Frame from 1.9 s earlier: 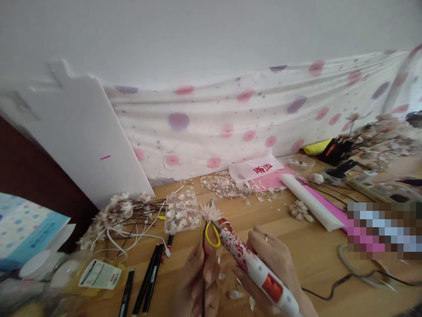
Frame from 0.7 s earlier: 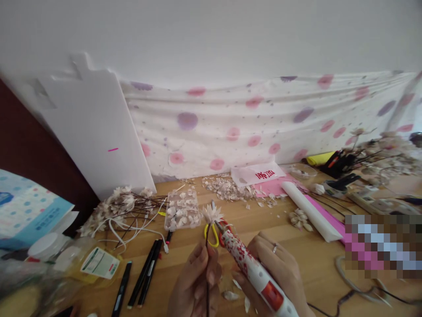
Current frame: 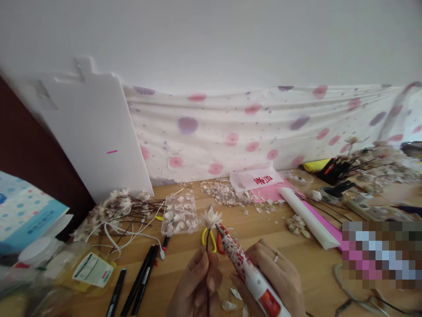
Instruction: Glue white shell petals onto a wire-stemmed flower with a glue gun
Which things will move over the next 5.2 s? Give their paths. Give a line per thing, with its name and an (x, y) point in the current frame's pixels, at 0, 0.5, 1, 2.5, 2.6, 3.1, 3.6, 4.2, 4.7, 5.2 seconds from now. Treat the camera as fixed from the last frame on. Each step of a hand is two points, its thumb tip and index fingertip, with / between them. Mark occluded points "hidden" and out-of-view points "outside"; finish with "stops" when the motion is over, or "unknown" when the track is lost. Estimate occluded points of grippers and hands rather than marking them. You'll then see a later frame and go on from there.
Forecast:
white shell flower on a wire stem: (210, 221) (213, 221) (214, 223) (206, 211) (203, 208) (177, 216) (177, 248) (173, 247) (177, 254) (177, 255)
white glue gun with red floral pattern: (250, 273) (248, 274) (248, 281) (232, 260) (231, 257) (291, 261) (295, 268) stops
left hand: (206, 258)/(214, 264) (210, 254)/(216, 258) (210, 259)/(217, 260) (201, 238)/(205, 237) (199, 237)/(203, 235) (177, 234)/(178, 236) (180, 273)/(178, 277) (176, 271)/(175, 272) (179, 279)/(178, 284) (178, 277)/(177, 284)
right hand: (235, 268)/(245, 273) (234, 265)/(240, 271) (246, 265)/(238, 269) (230, 249)/(225, 253) (226, 248)/(225, 254) (279, 265)/(284, 279) (284, 269)/(289, 270) (273, 295)/(276, 308) (245, 313)/(245, 304) (248, 307)/(246, 316)

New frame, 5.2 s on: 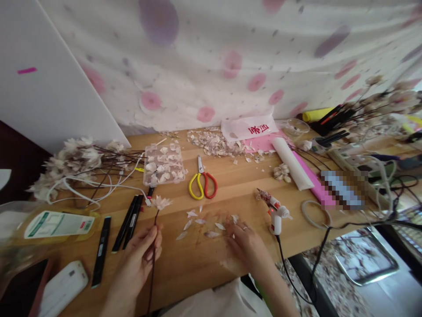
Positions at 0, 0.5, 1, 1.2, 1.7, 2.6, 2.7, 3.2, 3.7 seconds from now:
white shell flower on a wire stem: (160, 206) (165, 199) (195, 182) (201, 175) (214, 206) (220, 208) (220, 208) (225, 206) (218, 203)
small white shell petal: hidden hidden (220, 229) (234, 214) (239, 226) (231, 212) (229, 212) (233, 207) (226, 206)
left hand: (161, 227)/(163, 229) (164, 222)/(166, 223) (193, 206)/(193, 206) (193, 204)/(195, 203) (186, 256)/(202, 258) (203, 256)/(215, 259) (204, 255)/(216, 256) (210, 251)/(218, 255) (204, 249)/(214, 254)
right hand: (229, 234)/(227, 240) (228, 228)/(225, 223) (226, 228)/(226, 229) (237, 218)/(237, 213) (252, 228)/(250, 246) (240, 216)/(243, 229) (238, 215)/(243, 228) (237, 211)/(242, 219) (233, 212)/(235, 218)

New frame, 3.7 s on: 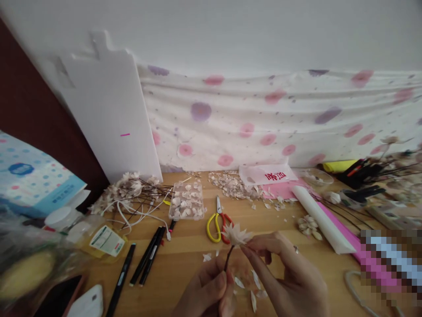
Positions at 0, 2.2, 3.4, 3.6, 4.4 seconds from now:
white shell flower on a wire stem: (235, 238) (226, 233) (232, 248) (231, 246) (224, 242)
left hand: (224, 274)/(231, 287) (208, 268)/(218, 279) (211, 283)/(219, 292) (208, 282)/(216, 294) (203, 270)/(212, 280)
right hand: (247, 249)/(249, 254) outside/(260, 288) outside/(234, 262) outside/(233, 255) (255, 300)/(236, 253)

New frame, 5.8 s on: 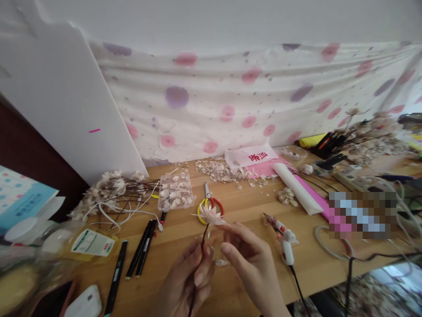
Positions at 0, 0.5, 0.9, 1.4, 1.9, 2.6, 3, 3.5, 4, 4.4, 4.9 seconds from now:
white shell flower on a wire stem: (210, 218) (218, 222) (218, 217) (152, 202) (171, 217) (165, 225) (162, 230) (173, 225) (164, 222) (159, 215) (152, 221)
left hand: (200, 248)/(208, 256) (209, 249)/(215, 254) (209, 245)/(217, 249) (160, 222)/(164, 228) (199, 228)/(200, 229) (198, 233)/(198, 241) (197, 233)/(194, 236) (193, 234)/(194, 245) (193, 232)/(192, 239) (182, 231)/(184, 237) (184, 236)/(181, 244)
right hand: (217, 244)/(217, 232) (214, 231)/(209, 239) (215, 229)/(211, 242) (225, 214)/(223, 220) (224, 222)/(202, 224) (227, 238)/(204, 227) (223, 234)/(196, 233) (221, 233)/(196, 232) (229, 224)/(199, 221) (240, 220)/(210, 211) (237, 228)/(205, 229)

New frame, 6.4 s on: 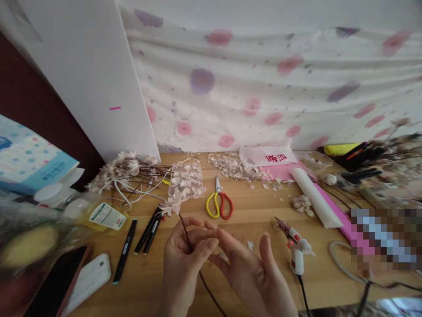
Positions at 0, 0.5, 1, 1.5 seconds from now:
white shell flower on a wire stem: (174, 206) (157, 205) (162, 205) (168, 203)
left hand: (214, 231)/(198, 225) (200, 226)/(181, 220) (204, 226)/(186, 217) (202, 223)/(192, 216)
right hand: (264, 231)/(216, 231) (277, 238)/(229, 226) (278, 228)/(228, 218) (210, 257)/(213, 230)

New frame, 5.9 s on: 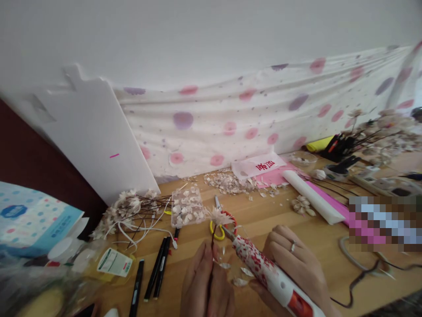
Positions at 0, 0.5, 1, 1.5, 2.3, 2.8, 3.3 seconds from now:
white shell flower on a wire stem: (217, 219) (218, 219) (214, 219) (215, 217) (205, 209) (210, 206) (214, 203)
white glue gun with red floral pattern: (270, 276) (266, 268) (260, 263) (260, 265) (247, 257) (253, 251) (256, 255)
left hand: (210, 249)/(223, 263) (208, 253)/(220, 259) (202, 248)/(214, 262) (207, 248)/(218, 255) (199, 236)/(212, 242) unknown
right hand: (249, 271)/(271, 273) (248, 257)/(272, 270) (243, 255)/(267, 267) (241, 261)/(255, 263) (236, 253)/(248, 260) (238, 241)/(249, 249) (241, 251)/(250, 252)

